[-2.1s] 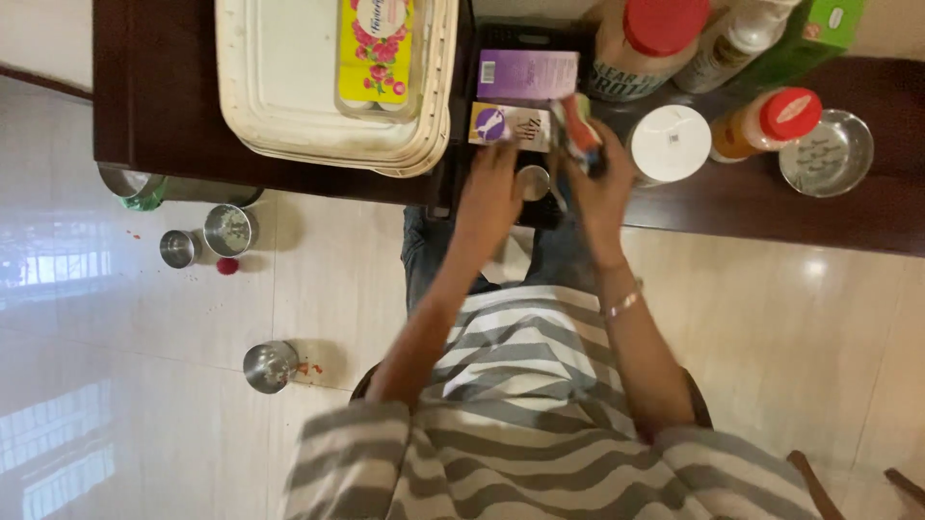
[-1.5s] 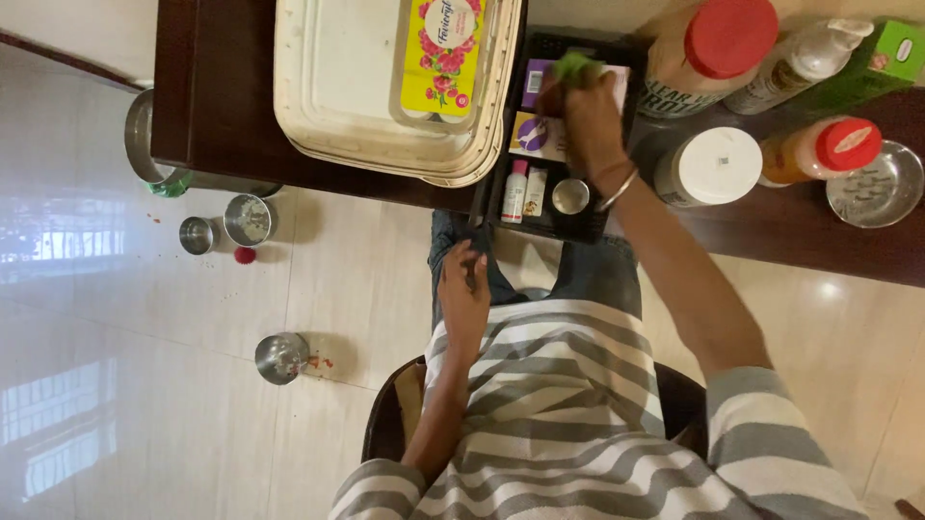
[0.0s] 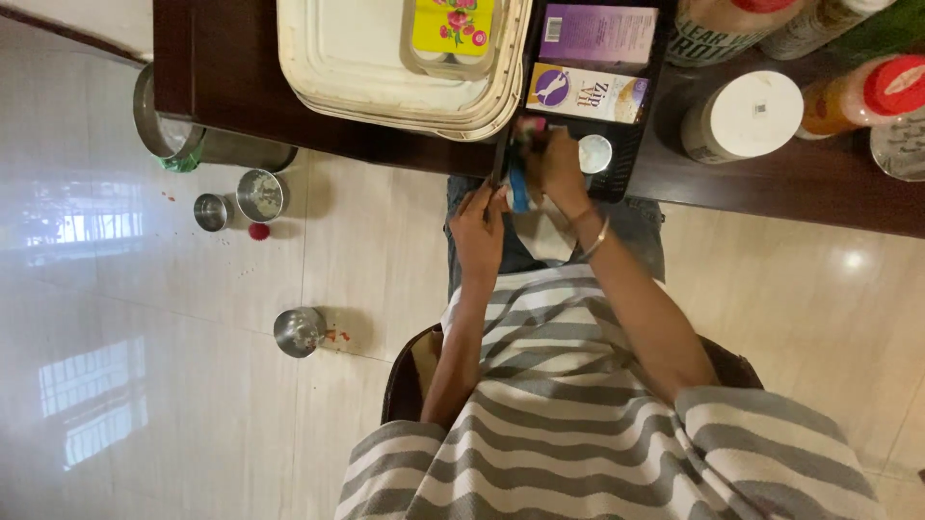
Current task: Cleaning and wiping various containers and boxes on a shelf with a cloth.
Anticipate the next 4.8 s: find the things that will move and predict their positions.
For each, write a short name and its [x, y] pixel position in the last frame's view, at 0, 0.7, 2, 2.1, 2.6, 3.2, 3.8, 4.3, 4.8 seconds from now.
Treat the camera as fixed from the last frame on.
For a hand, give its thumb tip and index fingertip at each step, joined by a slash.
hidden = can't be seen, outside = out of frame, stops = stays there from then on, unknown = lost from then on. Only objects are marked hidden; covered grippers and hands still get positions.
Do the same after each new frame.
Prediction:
multicoloured striped cloth: [522, 162] [542, 195] [520, 173] [518, 173] [601, 202] [646, 106] [636, 144] [600, 124] [584, 137]
left hand: [499, 191]/[498, 180] [493, 191]/[497, 178] [496, 194]/[498, 179] [498, 194]/[498, 179] [495, 194]/[496, 185] [501, 186]/[496, 163] [489, 189]/[486, 162] stops
right hand: [524, 142]/[538, 144] [552, 182]/[547, 167] [524, 189]/[514, 173] [520, 190]/[519, 172] [614, 205]/[604, 186] [641, 129]/[645, 100] [628, 173]/[637, 150] [604, 149]/[604, 116] [611, 149]/[605, 138]

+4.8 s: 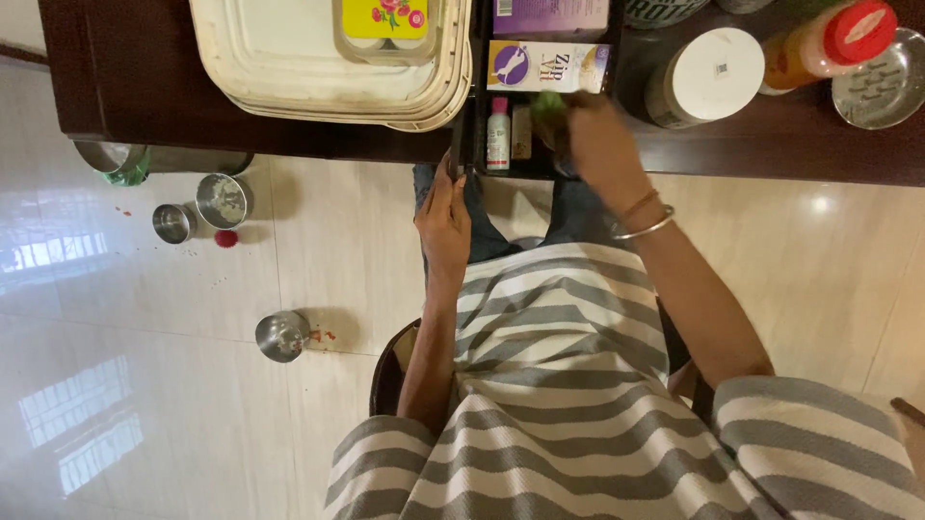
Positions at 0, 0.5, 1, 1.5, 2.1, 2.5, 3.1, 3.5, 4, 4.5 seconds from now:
multicoloured striped cloth: [549, 121] [558, 115] [618, 61] [541, 138] [662, 105] [654, 146] [648, 145] [654, 147] [622, 142] [557, 118]
black rectangular box lid: [471, 81] [470, 87] [470, 88] [468, 87] [477, 83] [473, 96] [482, 101] [473, 99] [496, 100] [496, 100]
left hand: [455, 181]/[451, 155] [454, 182]/[449, 155] [455, 180]/[449, 153] [454, 179]/[446, 154] [471, 190]/[461, 164] [465, 216]/[453, 194] [482, 224]/[471, 204] [463, 223]/[452, 202] [485, 218]/[481, 198] [481, 217]/[474, 199]
right hand: [578, 131]/[571, 120] [554, 151]/[548, 117] [636, 82]/[639, 51] [550, 154]/[544, 127] [680, 114]/[695, 81] [682, 149]/[669, 109] [675, 151]/[669, 123] [681, 155]/[676, 128] [639, 153]/[639, 122] [551, 149]/[545, 117]

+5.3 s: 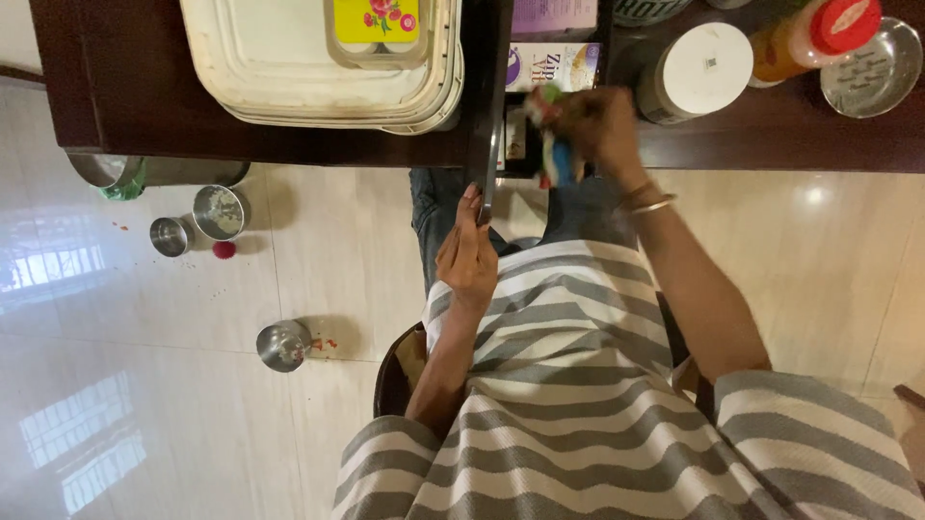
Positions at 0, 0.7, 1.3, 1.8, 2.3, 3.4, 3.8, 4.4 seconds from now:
multicoloured striped cloth: [552, 133] [552, 116] [542, 123] [552, 122] [548, 123] [557, 135] [576, 114] [547, 132]
right hand: [553, 118]/[558, 122] [554, 143]/[553, 112] [546, 121]/[548, 105] [560, 142]/[555, 120] [556, 132]/[551, 132] [550, 144]/[554, 137] [573, 92]/[582, 78] [542, 153]/[543, 130]

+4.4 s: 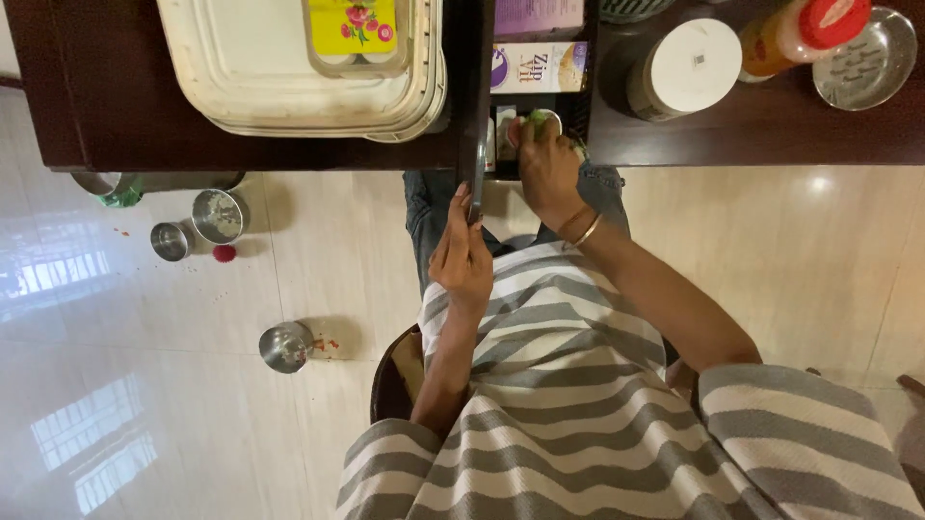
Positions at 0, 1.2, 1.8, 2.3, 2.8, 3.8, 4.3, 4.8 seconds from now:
multicoloured striped cloth: [536, 126] [534, 126] [543, 121] [558, 98] [524, 125] [537, 119] [547, 103] [540, 130]
right hand: [532, 147]/[532, 124] [535, 130]/[544, 125] [541, 112]/[543, 116] [550, 81]/[558, 73] [529, 141]/[532, 138] [537, 133]/[533, 132] [557, 85]/[554, 68] [545, 163]/[543, 155]

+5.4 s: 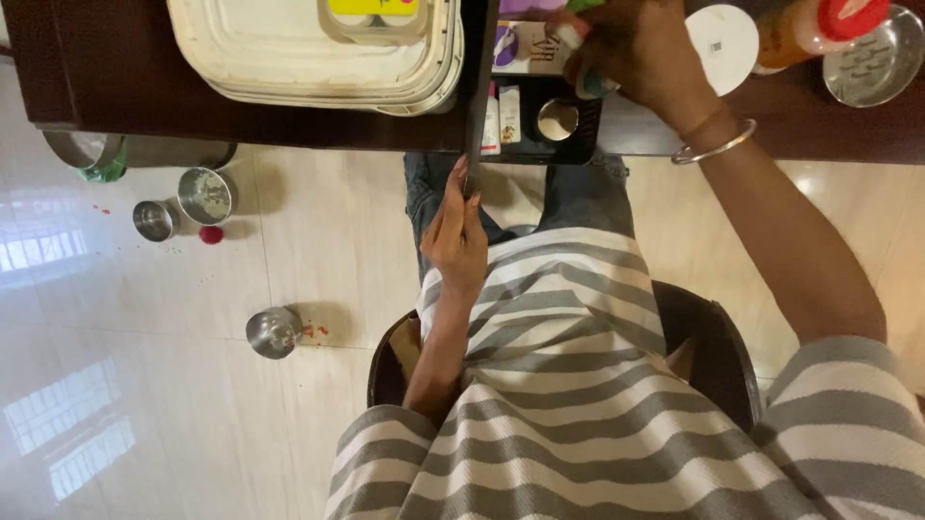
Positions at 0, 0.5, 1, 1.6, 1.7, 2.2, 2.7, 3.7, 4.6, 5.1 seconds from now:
multicoloured striped cloth: [578, 46] [547, 94] [563, 81] [558, 120] [548, 111] [601, 37] [549, 108] [773, 121] [745, 184] [729, 183]
black rectangular box lid: [478, 87] [477, 84] [476, 85] [477, 85] [480, 84] [478, 84] [478, 82] [510, 75] [535, 75] [538, 74]
left hand: [470, 191]/[455, 166] [467, 190]/[452, 166] [465, 189]/[451, 166] [466, 189]/[453, 166] [468, 187]/[455, 164] [465, 188]/[453, 164] [466, 188]/[454, 163] [511, 185]/[511, 157] [556, 198]/[572, 178] [555, 199]/[567, 183]
right hand: [578, 56]/[573, 41] [537, 107]/[530, 99] [578, 62]/[575, 38] [553, 109]/[571, 109] [556, 133]/[567, 112] [633, 3]/[632, 0] [554, 126]/[561, 107] [813, 122]/[833, 110] [778, 184]/[797, 173] [761, 183]/[779, 168]

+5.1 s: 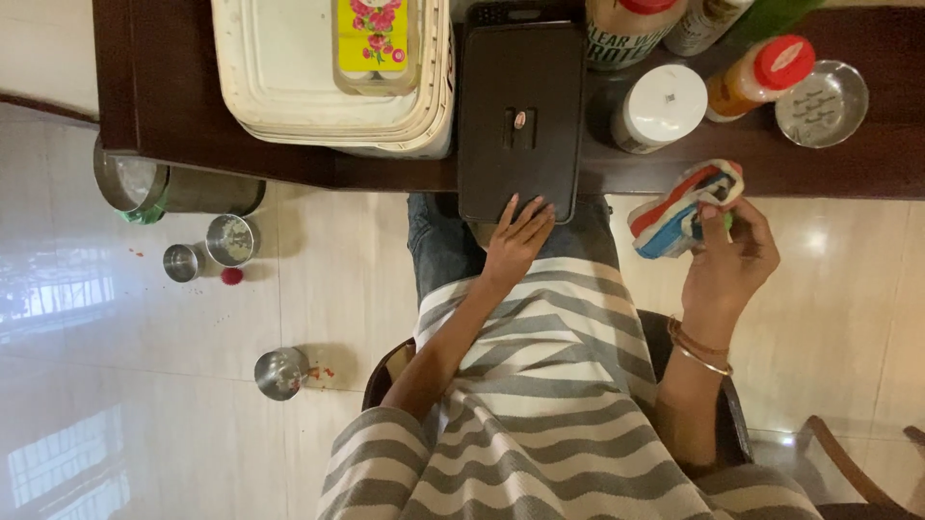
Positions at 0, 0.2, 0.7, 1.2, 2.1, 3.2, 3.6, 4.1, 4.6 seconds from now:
multicoloured striped cloth: [684, 209] [678, 213] [650, 211] [519, 78] [482, 173] [481, 199] [483, 109] [484, 33] [549, 79]
black rectangular box lid: [520, 123] [515, 109] [520, 102] [517, 106] [528, 110] [528, 115] stops
left hand: [539, 230]/[549, 215] [533, 221]/[545, 204] [543, 213]/[551, 197] [461, 207]/[448, 185] [470, 208]/[467, 192] [469, 214]/[468, 198] stops
right hand: [710, 209]/[725, 195] [704, 212]/[716, 199] [675, 208]/[687, 196] [529, 59]/[536, 27] [502, 200]/[482, 185] [500, 224]/[479, 213] [487, 126]/[474, 100] [489, 49]/[479, 26] [559, 74]/[556, 64]

